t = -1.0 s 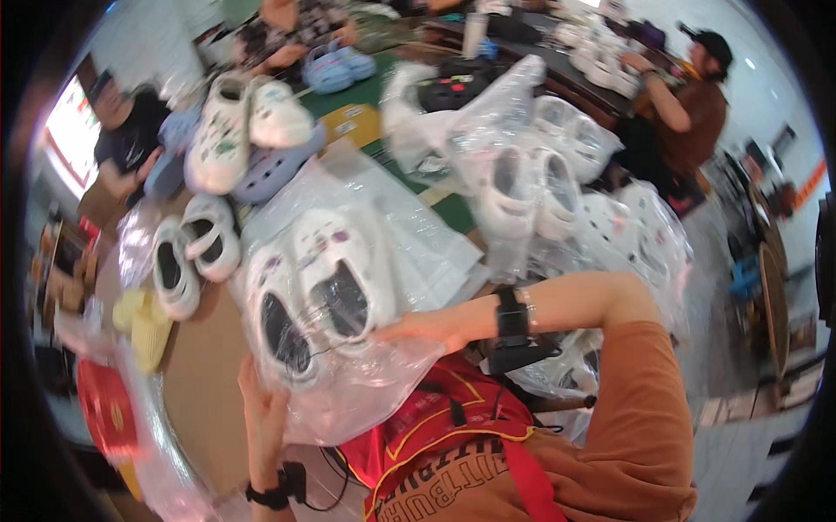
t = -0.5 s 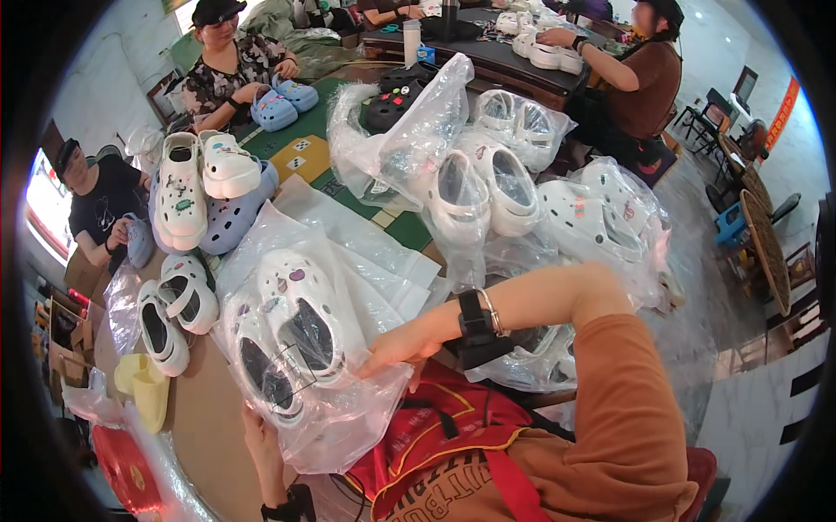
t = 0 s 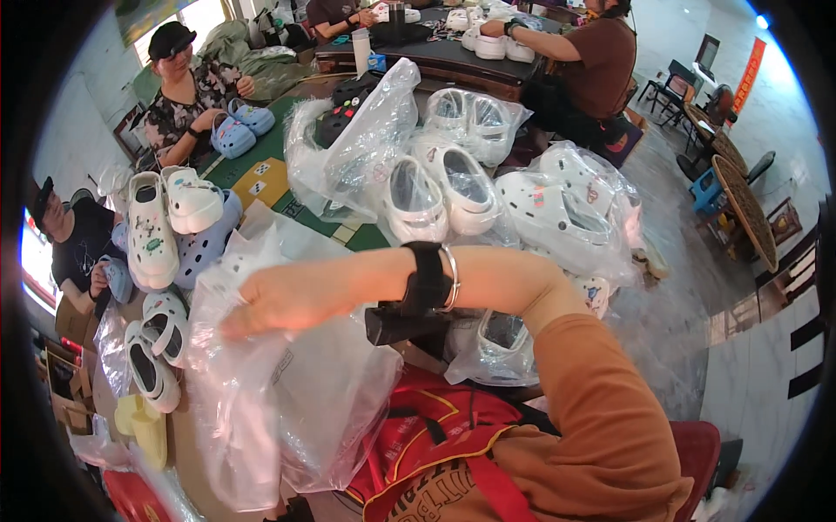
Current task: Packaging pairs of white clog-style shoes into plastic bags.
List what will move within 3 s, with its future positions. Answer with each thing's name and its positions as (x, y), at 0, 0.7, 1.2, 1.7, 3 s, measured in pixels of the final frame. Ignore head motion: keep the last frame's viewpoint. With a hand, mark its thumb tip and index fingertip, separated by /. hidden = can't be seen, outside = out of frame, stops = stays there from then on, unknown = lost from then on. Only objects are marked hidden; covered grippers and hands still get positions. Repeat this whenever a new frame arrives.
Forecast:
pair of white clogs in a translucent plastic bag: (242, 352) outside (411, 112) (420, 116) (385, 58)
left hand: (272, 438)/(257, 421) (272, 431)/(257, 416) (274, 430)/(259, 419) (279, 437)/(260, 419) (307, 415)/(280, 387)
right hand: (229, 332)/(260, 334) outside (477, 102)/(467, 98) (494, 122)/(494, 130) outside

